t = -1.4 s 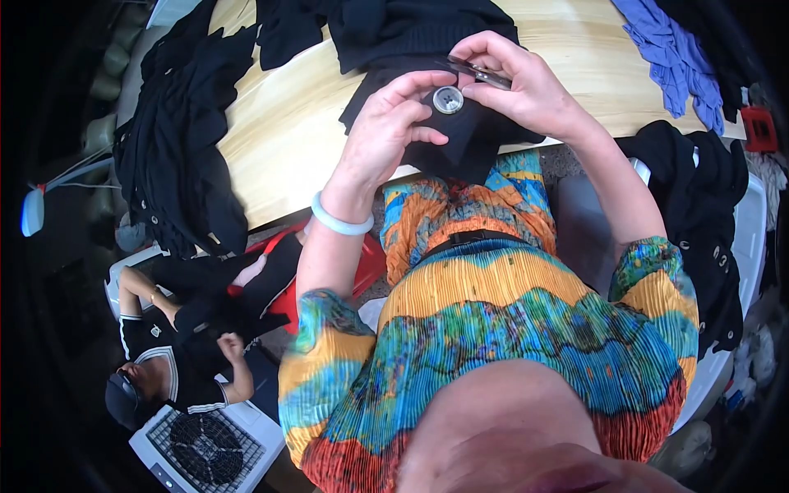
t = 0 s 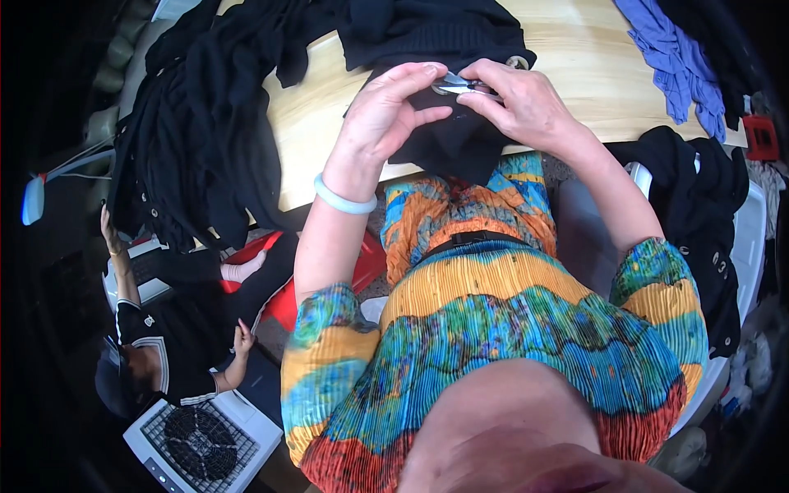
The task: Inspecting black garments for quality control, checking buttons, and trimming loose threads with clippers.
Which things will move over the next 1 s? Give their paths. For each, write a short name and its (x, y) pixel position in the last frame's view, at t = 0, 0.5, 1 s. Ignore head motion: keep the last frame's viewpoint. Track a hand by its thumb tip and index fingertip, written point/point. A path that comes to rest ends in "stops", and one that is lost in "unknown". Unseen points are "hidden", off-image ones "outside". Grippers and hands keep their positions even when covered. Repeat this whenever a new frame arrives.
metal thread clippers: (466, 86) (489, 57) (487, 44)
left hand: (423, 67)/(436, 65) (397, 59)/(409, 54) (383, 62)/(396, 58)
right hand: (468, 98)/(472, 78) (480, 67)/(484, 48) (481, 75)/(467, 52)

